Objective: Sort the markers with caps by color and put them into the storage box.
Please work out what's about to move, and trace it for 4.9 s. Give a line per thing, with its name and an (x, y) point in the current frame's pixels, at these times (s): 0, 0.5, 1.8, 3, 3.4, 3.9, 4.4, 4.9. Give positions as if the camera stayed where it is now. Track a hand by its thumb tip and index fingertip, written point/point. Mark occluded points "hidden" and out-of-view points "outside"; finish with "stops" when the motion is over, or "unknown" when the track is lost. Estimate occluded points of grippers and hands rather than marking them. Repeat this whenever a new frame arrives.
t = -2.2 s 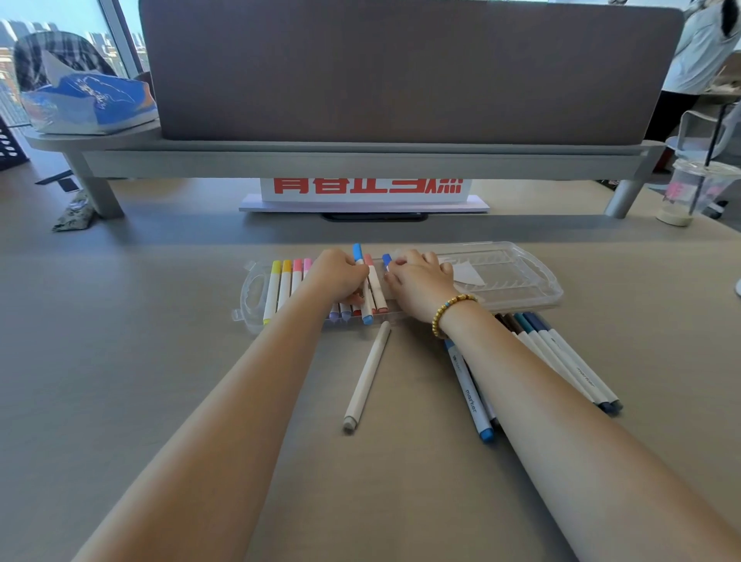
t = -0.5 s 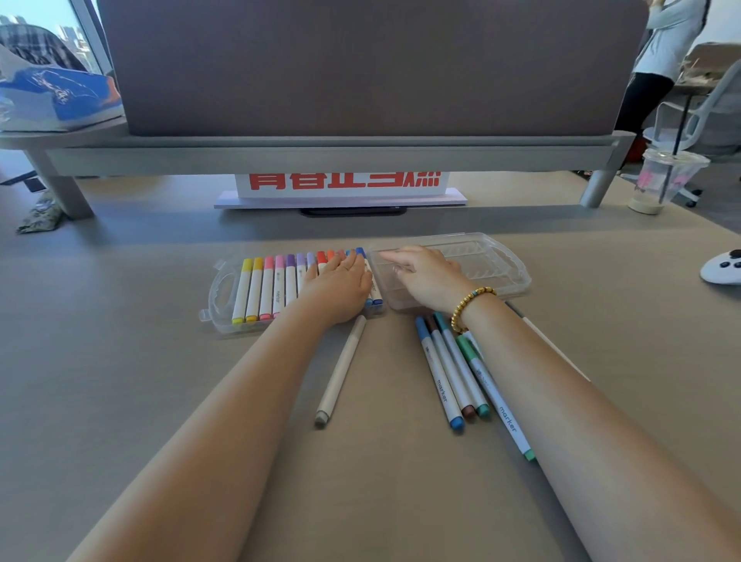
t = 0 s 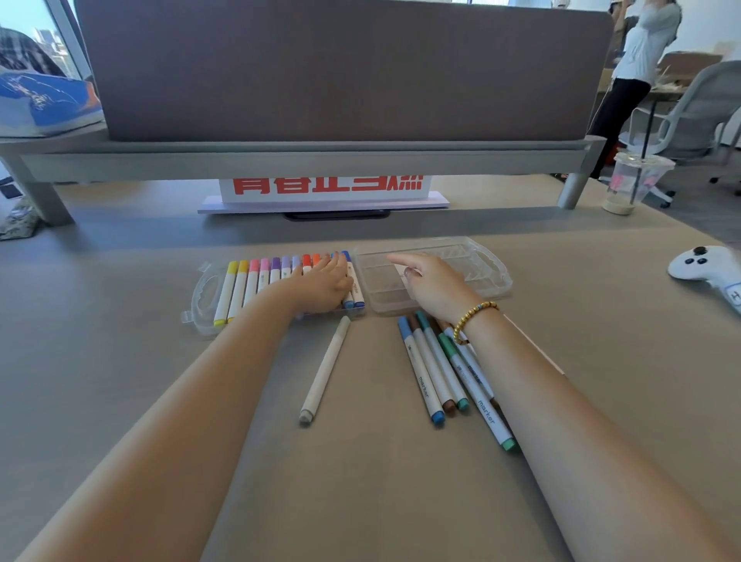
blue-capped marker: (346, 290) (330, 265) stops
royal-blue-capped marker: (353, 280) (342, 268) stops
light-blue-capped marker: (419, 369) (419, 369) (375, 368) (379, 272) (370, 272) (372, 289) (371, 294) (364, 279)
brown-capped marker: (430, 362) (430, 362) (445, 382) (422, 254) (420, 246) (411, 254) (401, 249) (378, 261)
left hand: (341, 285)/(342, 264) (355, 277)/(350, 254) (388, 336)/(369, 335) (377, 247)/(372, 258) (371, 251)/(355, 243) (366, 253)/(358, 233) (363, 278)/(360, 251) (347, 268)/(351, 257)
right hand: (407, 266)/(384, 251) (424, 275)/(402, 261) (414, 332)/(436, 342) (407, 247)/(406, 260) (407, 239)/(406, 249) (400, 246)/(400, 255) (404, 251)/(397, 268) (386, 265)/(381, 275)

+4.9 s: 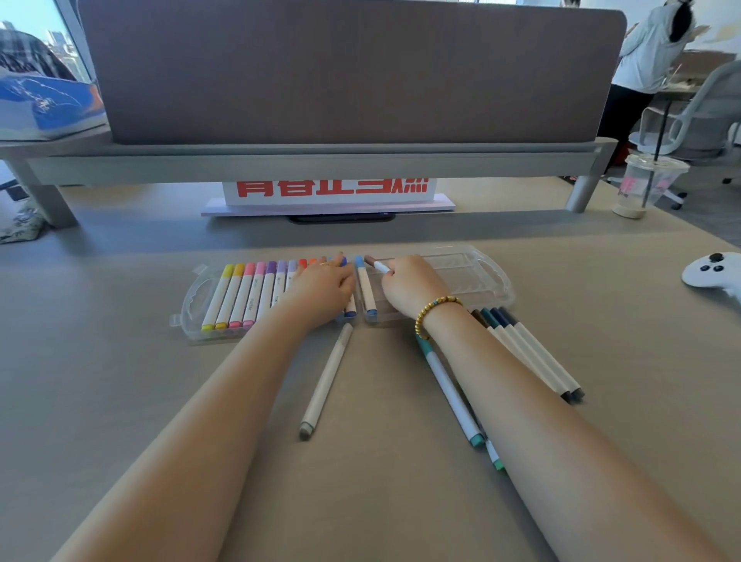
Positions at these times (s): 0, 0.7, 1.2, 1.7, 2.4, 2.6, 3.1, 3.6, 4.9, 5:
brown-capped marker: (382, 269) (370, 279) (376, 289) (386, 296) stops
turquoise-capped marker: (449, 389) (449, 389) (449, 389) (449, 389) (449, 389) (443, 385) (385, 389) (385, 350) (389, 276) (391, 278)
green-capped marker: (493, 454) (493, 454) (493, 454) (493, 454) (493, 454) (492, 430) (470, 397) (470, 373) (432, 276) (430, 277)
left hand: (350, 274)/(354, 262) (358, 286)/(363, 264) (359, 287)/(364, 268) (374, 290)/(369, 271) (433, 335)/(397, 333) (422, 332)/(394, 341) (408, 350)/(385, 336) (393, 296)/(381, 313) (384, 254)/(369, 242) (386, 257)/(373, 245)
right hand: (390, 271)/(385, 281) (373, 282)/(373, 277) (382, 285)/(372, 260) (427, 273)/(394, 256) (446, 340)/(475, 354) (440, 342)/(471, 352) (440, 341)/(456, 345) (440, 317)/(453, 340) (425, 248)/(417, 256) (422, 249)/(416, 258)

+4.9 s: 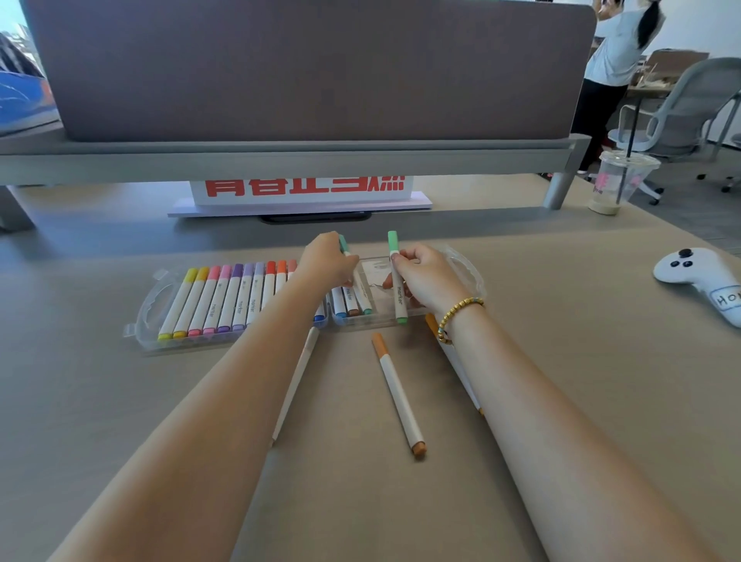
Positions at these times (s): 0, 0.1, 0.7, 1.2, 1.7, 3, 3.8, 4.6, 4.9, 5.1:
turquoise-capped marker: (357, 278) (359, 280) (366, 304) (357, 293) (363, 303) stops
green-capped marker: (397, 278) (396, 279) (395, 280) (391, 281) (362, 276) (373, 295) stops
tan-capped marker: (398, 394) (398, 394) (398, 394) (398, 394) (398, 394) (397, 387) (382, 365) (384, 268) (377, 277) (381, 288)
orange-capped marker: (455, 363) (455, 363) (455, 363) (455, 363) (455, 363) (455, 363) (436, 338) (448, 280) (420, 269) (406, 271)
left hand: (355, 255)/(341, 242) (357, 257)/(345, 245) (367, 276)/(364, 269) (370, 289)/(359, 264) (352, 276)/(356, 262) (388, 304)/(365, 298) (380, 303)/(376, 328) (383, 227)/(377, 243) (372, 243)/(362, 259) (374, 250)/(360, 258)
right hand: (395, 248)/(388, 256) (392, 249)/(387, 258) (392, 251)/(387, 257) (392, 258)/(383, 262) (357, 261)/(365, 275) (448, 307)/(437, 309) (427, 308)/(438, 331) (442, 251)/(428, 267) (414, 242)/(419, 264) (397, 245)/(399, 268)

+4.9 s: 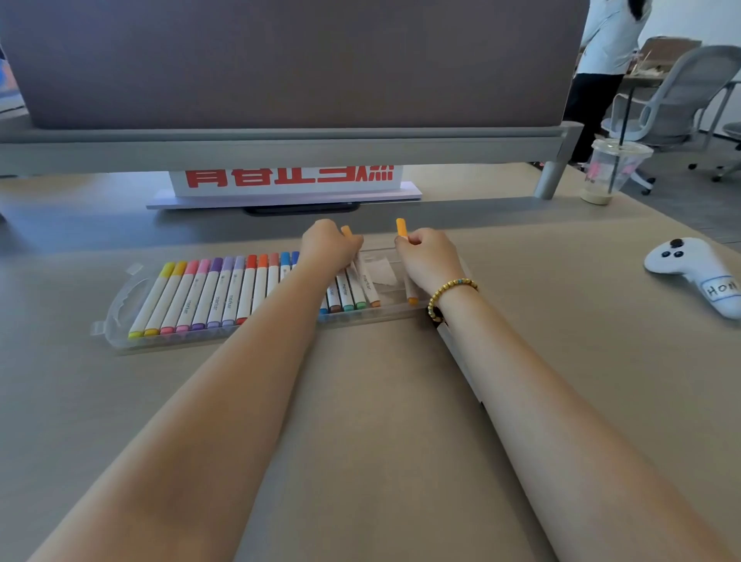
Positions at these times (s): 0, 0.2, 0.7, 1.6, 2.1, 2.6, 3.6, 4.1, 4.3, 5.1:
tan-capped marker: (362, 270) (366, 281) (364, 278) (369, 287) stops
orange-capped marker: (408, 262) (393, 264) (384, 271) (376, 273) (375, 276) (375, 276) (385, 290) stops
black-capped marker: (462, 363) (462, 363) (462, 363) (462, 363) (462, 363) (462, 363) (462, 363) (445, 375) (389, 360) (379, 356)
dark-brown-capped marker: hidden hidden hidden hidden hidden hidden (470, 352) (464, 350) (468, 349) (470, 337)
left hand: (358, 235)/(347, 251) (360, 242)/(346, 251) (367, 269)/(355, 244) (369, 276)/(357, 246) (371, 290)/(359, 249) (374, 290)/(360, 249) (435, 310)/(417, 317) (432, 333)/(410, 340) (410, 331)/(389, 327) (405, 325)/(391, 327)
right hand: (401, 233)/(406, 256) (384, 237)/(386, 260) (370, 246)/(373, 263) (366, 250)/(364, 260) (370, 256)/(359, 252) (373, 265)/(365, 262) (471, 294)/(451, 296) (448, 317)/(457, 323) (456, 316)/(465, 326) (456, 311)/(486, 329)

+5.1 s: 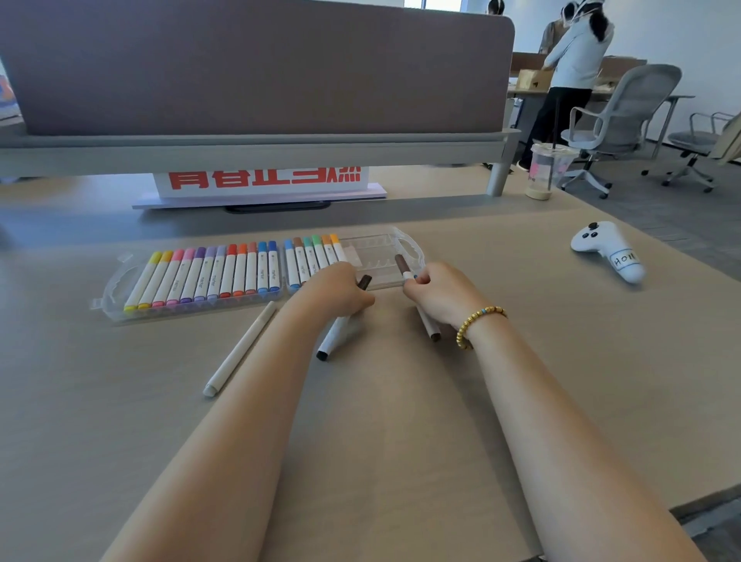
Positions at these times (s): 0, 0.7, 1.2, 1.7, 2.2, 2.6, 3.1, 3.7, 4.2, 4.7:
black-capped marker: (344, 319) (350, 243) (351, 251) (355, 258) (356, 262) (350, 250) (352, 256) stops
dark-brown-capped marker: (418, 299) (396, 238) (380, 245) (381, 238) (379, 236) (376, 236) (353, 241) (353, 248) (362, 255) (362, 255)
left hand: (366, 294)/(355, 297) (349, 217)/(339, 227) (352, 227)/(338, 236) (357, 242)/(350, 225) (366, 257)/(355, 236) (367, 266)/(350, 241) (353, 255)/(350, 236) (342, 255)/(332, 236) (345, 255)/(328, 232) (353, 247)/(349, 228)
right hand: (407, 280)/(429, 290) (395, 221)/(383, 233) (379, 229)/(370, 239) (384, 228)/(375, 240) (384, 229)/(377, 235) (382, 232)/(376, 242) (360, 236)/(358, 248) (354, 244)/(358, 258) (364, 249)/(355, 244) (394, 237)/(379, 224)

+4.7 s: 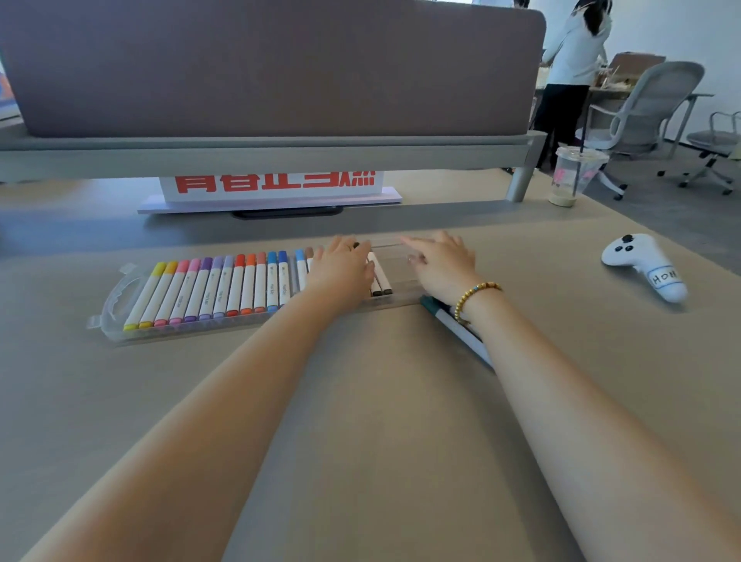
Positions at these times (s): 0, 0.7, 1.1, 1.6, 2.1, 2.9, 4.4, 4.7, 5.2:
dark-teal-capped marker: (460, 331) (444, 353) (395, 342) (383, 261) (379, 260) (390, 276) (385, 271) stops
navy-capped marker: hidden (471, 326) (452, 316) (434, 252) (423, 246) (412, 249) (395, 270) stops
left hand: (369, 259)/(365, 239) (433, 314)/(408, 312) (412, 312)/(392, 315) (369, 241)/(375, 252) (378, 233)/(370, 209) (394, 266)/(382, 243) (367, 261)/(370, 242) (296, 298)/(274, 285) (343, 330)/(325, 320)
right hand: (413, 250)/(396, 235) (455, 299)/(457, 304) (439, 299)/(455, 321) (427, 244)/(423, 261) (422, 243)/(412, 258) (417, 249)/(405, 259) (413, 259)/(396, 248) (437, 287)/(426, 267) (457, 314)/(471, 300)

